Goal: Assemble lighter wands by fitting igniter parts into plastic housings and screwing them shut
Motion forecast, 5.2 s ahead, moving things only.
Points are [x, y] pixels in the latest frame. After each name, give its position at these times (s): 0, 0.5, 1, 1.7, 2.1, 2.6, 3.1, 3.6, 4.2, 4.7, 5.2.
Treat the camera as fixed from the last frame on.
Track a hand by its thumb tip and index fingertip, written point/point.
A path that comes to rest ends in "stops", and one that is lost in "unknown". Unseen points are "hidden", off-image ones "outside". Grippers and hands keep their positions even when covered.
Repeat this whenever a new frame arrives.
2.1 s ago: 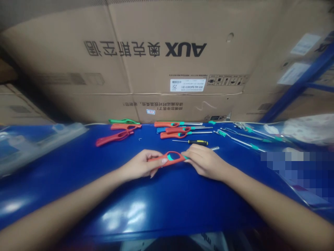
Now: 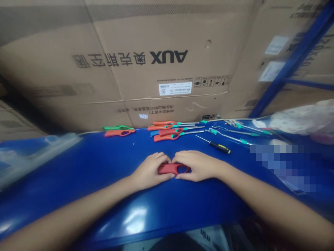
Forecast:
red housing half: [171, 168] [181, 154] [179, 180] [175, 171] [171, 168] [164, 163] stops
red housing half: [171, 172] [171, 162] [170, 158] [170, 154] [164, 151] stops
metal wand with wires: [233, 139] [233, 139] [233, 139] [233, 139] [227, 133] [179, 149] [176, 153] [180, 160] [180, 161] [179, 163] [180, 166]
left hand: [172, 176]/[170, 167] [167, 167]/[169, 154] [166, 163]/[167, 153] [170, 179]/[175, 164] [169, 174]/[175, 166] [164, 164]/[164, 159] [163, 161]/[164, 158] [165, 162]/[170, 159] stops
right hand: [178, 179]/[176, 169] [188, 149]/[183, 152] [185, 172]/[183, 174] [216, 135]/[216, 130] [221, 127]/[219, 125] [184, 149]/[183, 149] [184, 157]/[179, 154] [186, 162]/[186, 165] [188, 162]/[188, 167] [184, 166]/[187, 170] [186, 168]/[188, 172]

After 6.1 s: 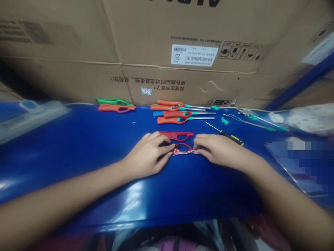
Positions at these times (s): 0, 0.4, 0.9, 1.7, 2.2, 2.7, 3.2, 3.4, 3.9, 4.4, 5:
right hand: [197, 150]/[197, 153] [192, 146]/[191, 146] [187, 145]/[185, 147] [191, 153]/[185, 149] [182, 153]/[178, 154] [189, 150]/[190, 147] [187, 149]/[189, 151] [188, 146]/[189, 150] [188, 148]/[189, 149] [190, 149]/[189, 151] [192, 147]/[191, 147]

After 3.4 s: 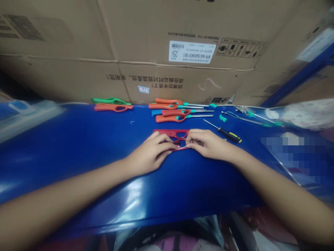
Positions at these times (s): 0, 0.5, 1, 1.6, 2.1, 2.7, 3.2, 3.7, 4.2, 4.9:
metal wand with wires: [197, 146] [197, 146] [197, 146] [199, 146] [204, 145] stops
teal plastic trigger: [223, 118] [223, 118] [223, 118] [223, 118] [222, 118] [194, 129] [195, 129] [195, 132] [188, 133] [182, 145]
right hand: [188, 144]/[189, 148] [188, 146]/[188, 147] [190, 147]/[189, 149] [192, 145]/[190, 145] [221, 119]/[223, 119] [191, 131]/[188, 126] [191, 131]/[190, 131] [192, 126]/[193, 127] [188, 133]/[192, 136] [187, 147]/[187, 148]

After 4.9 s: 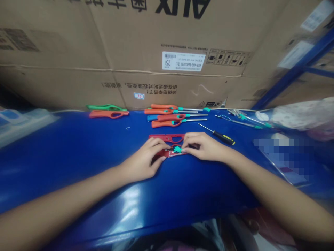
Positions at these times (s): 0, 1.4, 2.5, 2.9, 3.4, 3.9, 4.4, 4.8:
left hand: [165, 157]/[172, 150] [166, 158]/[173, 152] [165, 158]/[175, 152] [166, 158]/[175, 150] [167, 159]/[176, 154] stops
right hand: [183, 151]/[183, 152] [181, 154]/[182, 155] [184, 156]/[183, 157] [180, 154]/[179, 145] [183, 155]/[183, 151] [187, 156]/[188, 155] stops

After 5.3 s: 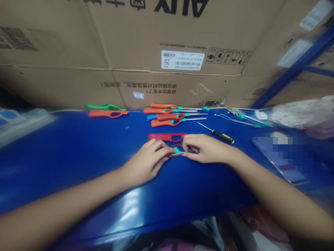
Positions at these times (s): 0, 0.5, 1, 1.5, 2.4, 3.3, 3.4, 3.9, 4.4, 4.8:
right hand: [187, 154]/[189, 154] [185, 154]/[187, 154] [184, 149]/[187, 150] [185, 152]/[186, 153] [188, 152]/[186, 153] [178, 156]/[175, 156] [178, 155]/[176, 156] [182, 144]/[185, 144] [184, 155]/[185, 153] [183, 153]/[183, 152]

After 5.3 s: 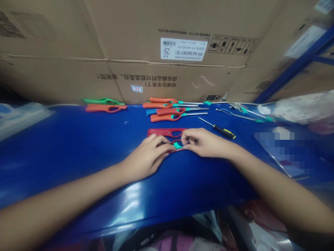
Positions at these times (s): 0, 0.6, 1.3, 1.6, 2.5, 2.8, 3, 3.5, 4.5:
metal wand with wires: [194, 145] [196, 145] [201, 146] stops
clear fuel cartridge: hidden hidden hidden hidden hidden [239, 103] [208, 106] [169, 146] [164, 146]
left hand: [168, 154]/[177, 152] [168, 153]/[176, 151] [165, 155]/[174, 151] [164, 155]/[174, 151] [165, 155]/[174, 152] [166, 157]/[175, 151] [167, 153]/[173, 144] [168, 150]/[171, 148] [167, 148]/[168, 147]
right hand: [186, 147]/[186, 147] [186, 143]/[181, 138] [237, 120]/[235, 115] [231, 118]/[229, 111] [227, 112]/[228, 110] [231, 104]/[233, 103] [213, 107]/[217, 107] [179, 150]/[174, 140] [175, 146]/[178, 146]

